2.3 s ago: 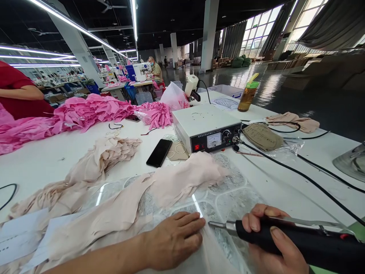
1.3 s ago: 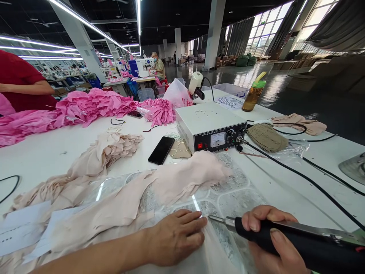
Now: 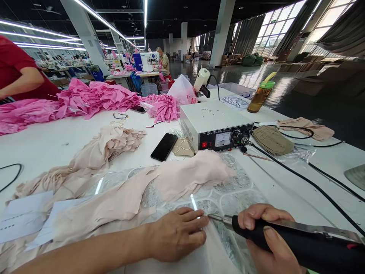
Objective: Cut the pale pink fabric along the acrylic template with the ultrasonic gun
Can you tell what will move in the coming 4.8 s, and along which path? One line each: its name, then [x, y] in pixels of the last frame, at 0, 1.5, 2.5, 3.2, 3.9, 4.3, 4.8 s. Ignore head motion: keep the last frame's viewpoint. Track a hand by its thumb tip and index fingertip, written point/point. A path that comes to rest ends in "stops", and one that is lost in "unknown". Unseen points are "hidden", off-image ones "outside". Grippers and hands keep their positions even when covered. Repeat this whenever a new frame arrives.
black ultrasonic gun: [297, 242] outside [320, 254] [330, 267] outside outside outside
pale pink fabric piece: [202, 259] [212, 265] [210, 264] [209, 266] [209, 269] stops
left hand: [200, 242]/[202, 238] [213, 258]/[218, 236] [213, 262]/[216, 236] [213, 260]/[216, 237] [215, 263]/[216, 238] [213, 264]/[216, 238] [209, 261]/[215, 237]
right hand: [266, 223]/[269, 222] [297, 250]/[293, 248] [278, 227]/[279, 223] [289, 237]/[289, 234] [305, 253]/[301, 250] [301, 251]/[299, 250] [299, 251]/[300, 250]

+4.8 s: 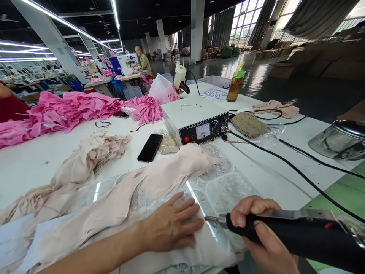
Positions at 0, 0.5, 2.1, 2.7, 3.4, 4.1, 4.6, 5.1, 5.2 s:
black ultrasonic gun: [288, 234] [311, 245] [285, 238] [286, 237] [280, 234] [285, 237] [296, 238] [302, 243] [303, 246]
pale pink fabric piece: [195, 253] [197, 250] [199, 256] [200, 257] [181, 254] [181, 250] [185, 251] stops
left hand: [197, 245]/[202, 223] [197, 240]/[203, 222] [201, 252]/[207, 236] [201, 253]/[204, 235] [200, 225]/[203, 225] [205, 227]/[205, 229] [207, 223]/[204, 228] [207, 222]/[206, 226] [207, 223]/[206, 225]
right hand: [258, 217]/[259, 216] [282, 228]/[276, 224] [277, 225]/[277, 223] [279, 225]/[277, 223] [274, 223]/[271, 218] [277, 225]/[273, 219] [277, 223]/[268, 215] [289, 231]/[281, 222] [288, 232]/[280, 222]

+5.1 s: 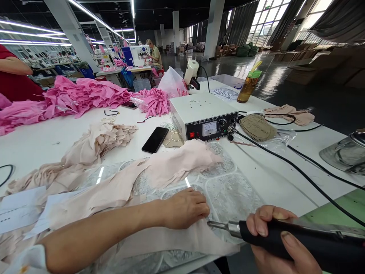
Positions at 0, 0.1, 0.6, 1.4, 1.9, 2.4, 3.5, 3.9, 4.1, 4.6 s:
black ultrasonic gun: [297, 243] [297, 245] [293, 241] [299, 247] [312, 270] [287, 251] outside outside outside outside
pale pink fabric piece: [180, 238] [180, 238] [180, 238] [180, 239] [196, 228] [174, 209] [170, 208] stops
left hand: [203, 215]/[201, 218] [203, 216]/[201, 217] [204, 215]/[200, 219] [203, 214]/[199, 218] [189, 245]/[197, 242] [188, 250]/[193, 242] [191, 250]/[197, 245] [195, 252]/[199, 245] stops
right hand: [285, 230]/[278, 221] [284, 231]/[277, 221] [279, 227]/[273, 221] [286, 232]/[282, 231] [305, 257]/[291, 250] [277, 235]/[275, 230] [301, 268]/[286, 254] outside/[286, 258] [306, 273]/[296, 257] [297, 261]/[293, 252]

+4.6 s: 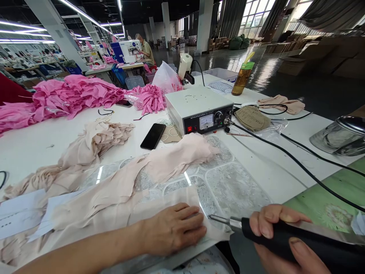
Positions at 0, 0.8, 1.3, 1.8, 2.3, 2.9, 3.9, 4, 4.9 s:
black ultrasonic gun: [299, 242] [291, 238] [290, 238] [304, 255] [305, 254] [315, 263] [309, 264] [309, 264] [312, 261]
left hand: [200, 239]/[204, 231] [199, 239]/[205, 231] [199, 240]/[205, 231] [200, 248]/[207, 230] [201, 248]/[207, 230] [201, 245]/[207, 230] [203, 247]/[210, 229] [203, 248]/[210, 230] [203, 250]/[213, 229]
right hand: [291, 232]/[287, 225] [279, 226]/[274, 218] [267, 222]/[264, 219] [297, 243]/[287, 236] [283, 238]/[279, 235] [303, 255]/[295, 248] [301, 254]/[292, 247] [300, 253]/[290, 246] [303, 250]/[294, 241]

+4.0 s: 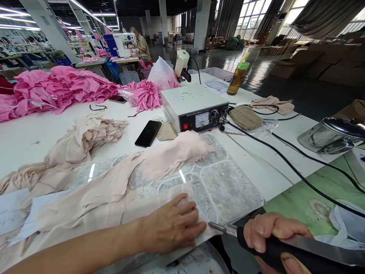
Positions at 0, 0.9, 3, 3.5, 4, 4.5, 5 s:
black ultrasonic gun: [297, 255] [299, 252] hidden hidden hidden [249, 231] [249, 231]
pale pink fabric piece: [163, 198] [164, 198] [157, 224] [141, 235] outside outside [57, 262]
left hand: [197, 244]/[204, 226] [197, 246]/[207, 226] [154, 241]/[156, 220] [152, 212]/[160, 206] [139, 217]/[148, 218] [49, 272]/outside [76, 235]/[75, 241]

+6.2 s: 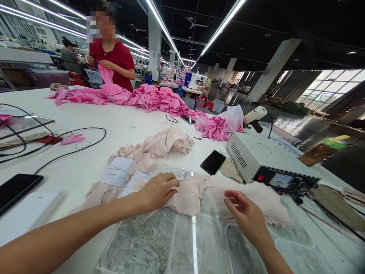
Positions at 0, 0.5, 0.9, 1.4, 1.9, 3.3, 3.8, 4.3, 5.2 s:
pale pink fabric piece: hidden [243, 196] [245, 197] [246, 197] [232, 237] [220, 271] [234, 268] [235, 268] [239, 272]
left hand: [173, 190]/[176, 190] [227, 208]/[227, 199] unknown
right hand: [224, 198]/[224, 195] [244, 216]/[241, 218] [245, 214]/[242, 212] [248, 214]/[246, 211] [263, 255]/[251, 237] unknown

